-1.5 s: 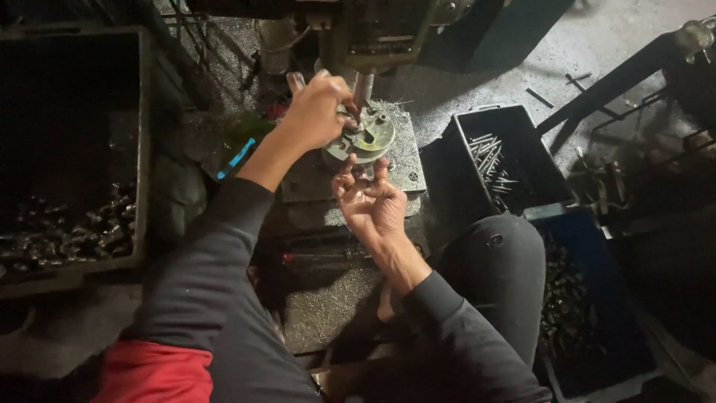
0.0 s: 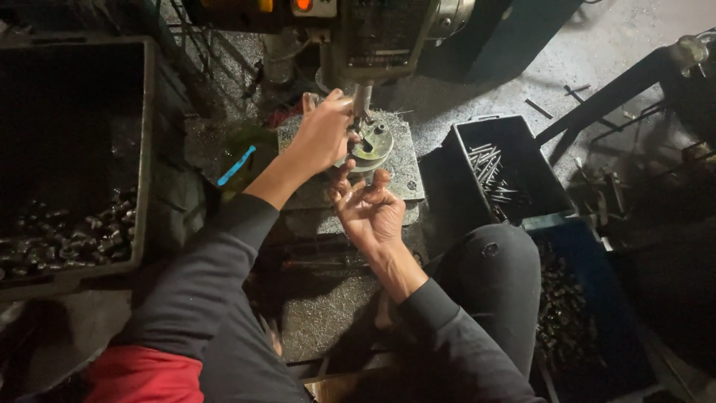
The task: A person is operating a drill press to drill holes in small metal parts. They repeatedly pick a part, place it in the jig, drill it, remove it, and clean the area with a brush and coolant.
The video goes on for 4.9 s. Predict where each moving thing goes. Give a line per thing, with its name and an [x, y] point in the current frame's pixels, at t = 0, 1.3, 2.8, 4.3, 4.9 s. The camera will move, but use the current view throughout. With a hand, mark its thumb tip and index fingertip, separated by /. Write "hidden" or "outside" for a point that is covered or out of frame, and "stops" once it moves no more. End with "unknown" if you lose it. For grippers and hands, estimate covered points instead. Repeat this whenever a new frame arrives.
slotted metal jig plate: [374, 142] [370, 143] [376, 121] [386, 126] hidden
small metal fitting: [355, 131] [347, 134] [297, 73] [326, 104] [370, 135]
left hand: [355, 144]/[358, 108] [348, 136]/[341, 119] [290, 75]/[287, 59] [323, 109]/[325, 97] [373, 141]/[372, 123]
right hand: [363, 200]/[387, 176] [361, 201]/[380, 182] [362, 142]/[366, 130] [387, 145]/[399, 139] [376, 141]/[375, 138]

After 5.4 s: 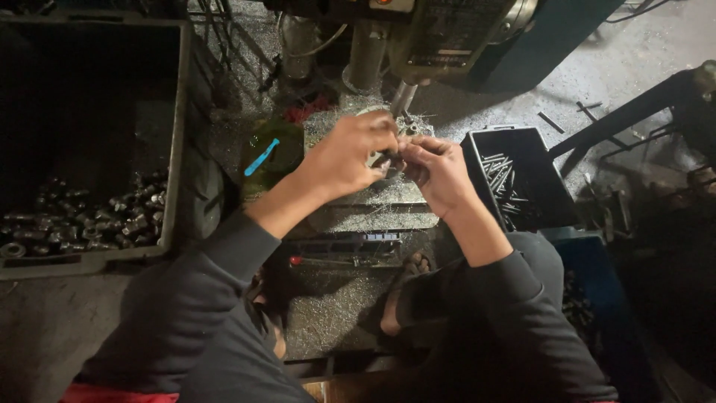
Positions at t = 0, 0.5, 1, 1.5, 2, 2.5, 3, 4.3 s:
small metal fitting: [397, 151] [394, 149] [397, 139] [397, 141] [352, 119] [368, 133] [374, 136] [373, 146]
left hand: [391, 158]/[405, 150] [394, 156]/[395, 144] [397, 151]/[389, 133] [390, 155]/[392, 131] [347, 134]/[343, 115] [366, 141]/[367, 121] [376, 138]/[383, 123] [368, 144]/[372, 144]
right hand: [400, 146]/[398, 143] [401, 145]/[402, 139] [391, 146]/[405, 126] [387, 160]/[396, 140] [364, 190]/[386, 149] [397, 176]/[401, 177] [406, 175]/[409, 158] [406, 172]/[415, 154]

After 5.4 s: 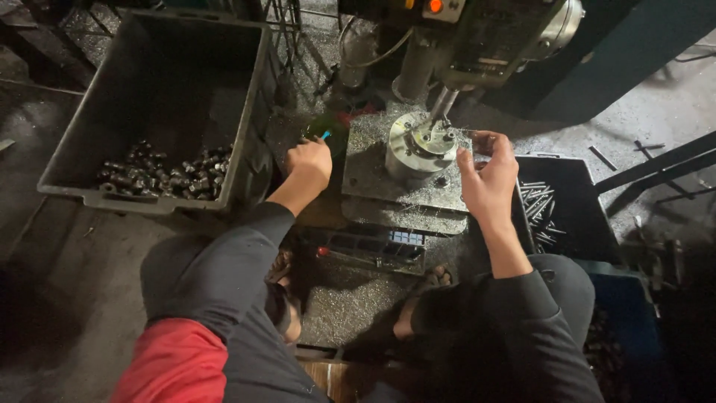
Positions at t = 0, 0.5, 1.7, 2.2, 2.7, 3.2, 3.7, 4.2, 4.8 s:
blue toothbrush: [323, 138] [326, 121] [357, 126] [415, 141] [414, 140] [395, 110] [330, 120] [329, 131] [328, 138]
drill press feed lever: hidden hidden hidden hidden hidden [600, 85] [583, 90] [575, 74] [575, 74]
left hand: [318, 162]/[316, 137] [310, 164]/[311, 131] [339, 174]/[349, 133] [393, 169]/[407, 145] [395, 176]/[405, 142] [375, 171]/[385, 116] [315, 148]/[319, 133] [327, 158]/[317, 135] [294, 86]/[289, 75]
right hand: [463, 150]/[478, 137] [463, 153]/[473, 141] [677, 2]/outside unknown

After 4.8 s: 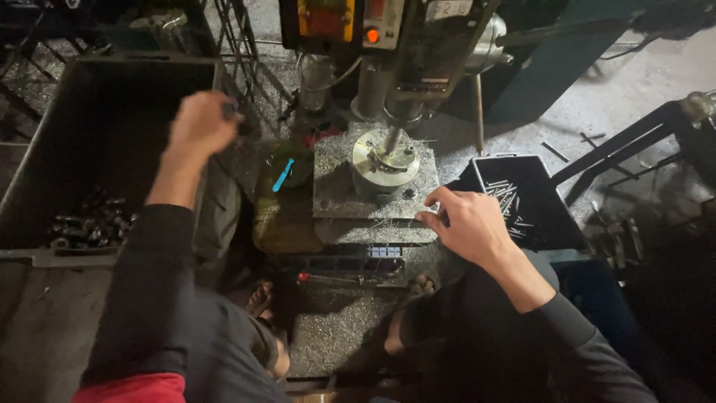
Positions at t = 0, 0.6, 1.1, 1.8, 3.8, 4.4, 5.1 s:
small metal fitting: hidden hidden hidden [173, 125] hidden [159, 80] [292, 137]
left hand: [241, 122]/[235, 113] [161, 180]/[154, 183] [158, 174]/[151, 172] [174, 138]/[180, 128] [139, 120]/[149, 103] [176, 71]/[166, 64] [295, 126]/[297, 116]
right hand: [422, 216]/[430, 205] [407, 211]/[410, 199] [410, 211]/[412, 201] [409, 217]/[412, 212] [351, 220]/[377, 176] [354, 231]/[351, 190] [349, 223]/[341, 215]

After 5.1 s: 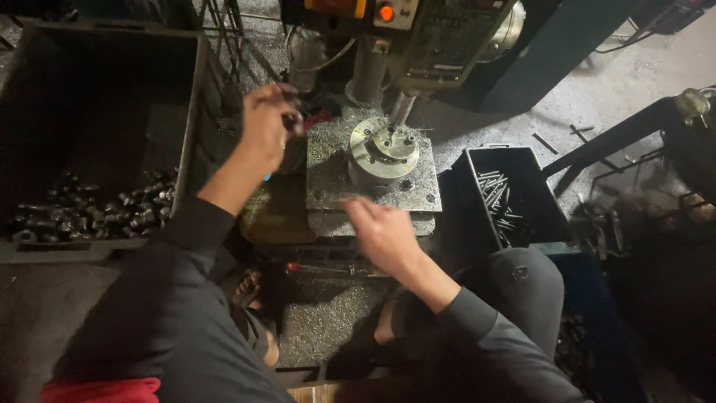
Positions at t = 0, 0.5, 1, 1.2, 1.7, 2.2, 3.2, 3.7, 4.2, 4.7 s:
slotted metal jig plate: [395, 143] [395, 143] [402, 156] [403, 158] [410, 152] [410, 152] [424, 148] [419, 150] stops
small metal fitting: [291, 120] [365, 127] [377, 143] [375, 143] [377, 142] [401, 169] hidden hidden hidden [394, 136]
left hand: [294, 108]/[297, 96] [354, 137]/[367, 114] [384, 157]/[382, 132] [384, 155]/[378, 132] [378, 154]/[374, 136] [404, 180]/[403, 164] [337, 137]/[344, 120] [328, 138]/[337, 123] [339, 146]/[356, 124] [379, 145]/[397, 109]
right hand: [351, 211]/[344, 203] [384, 203]/[387, 188] [381, 209]/[402, 176] [383, 209]/[406, 182] [391, 200]/[410, 184] [427, 178]/[396, 178] [424, 203]/[424, 163] [435, 146]/[454, 118] [418, 149]/[438, 122] [442, 149]/[451, 136]

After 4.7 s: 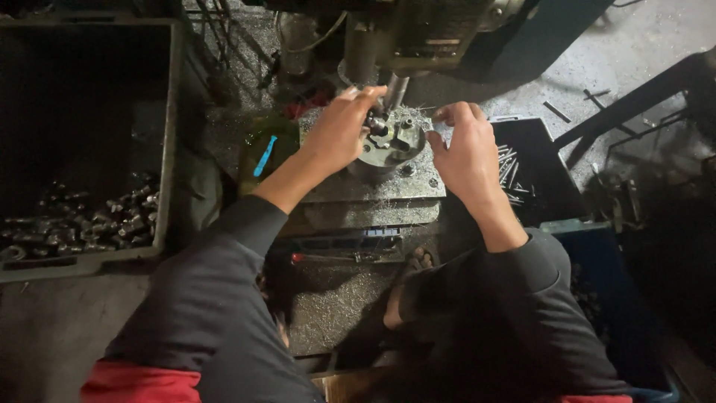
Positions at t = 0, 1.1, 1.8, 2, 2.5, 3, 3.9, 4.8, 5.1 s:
slotted metal jig plate: [403, 139] [404, 140] [404, 141] [404, 141] [402, 143] [403, 140] [401, 131] [401, 118] [396, 113]
small metal fitting: [378, 123] [377, 122] [377, 122] [376, 122] [374, 124] [375, 124] [370, 108] [344, 89] [343, 88]
left hand: [362, 134]/[379, 94] [365, 131]/[386, 101] [376, 133]/[379, 106] [376, 134]/[378, 112] [377, 134]/[375, 114] [375, 123]/[378, 92] [370, 127]/[378, 87] [335, 95]/[339, 45] [342, 92]/[339, 43]
right hand: [431, 134]/[440, 120] [426, 150]/[429, 127] [426, 149]/[427, 129] [427, 150]/[428, 130] [426, 155]/[427, 136] [392, 202]/[398, 177] [381, 184]/[401, 159] [384, 155]/[383, 123] [382, 155]/[382, 120]

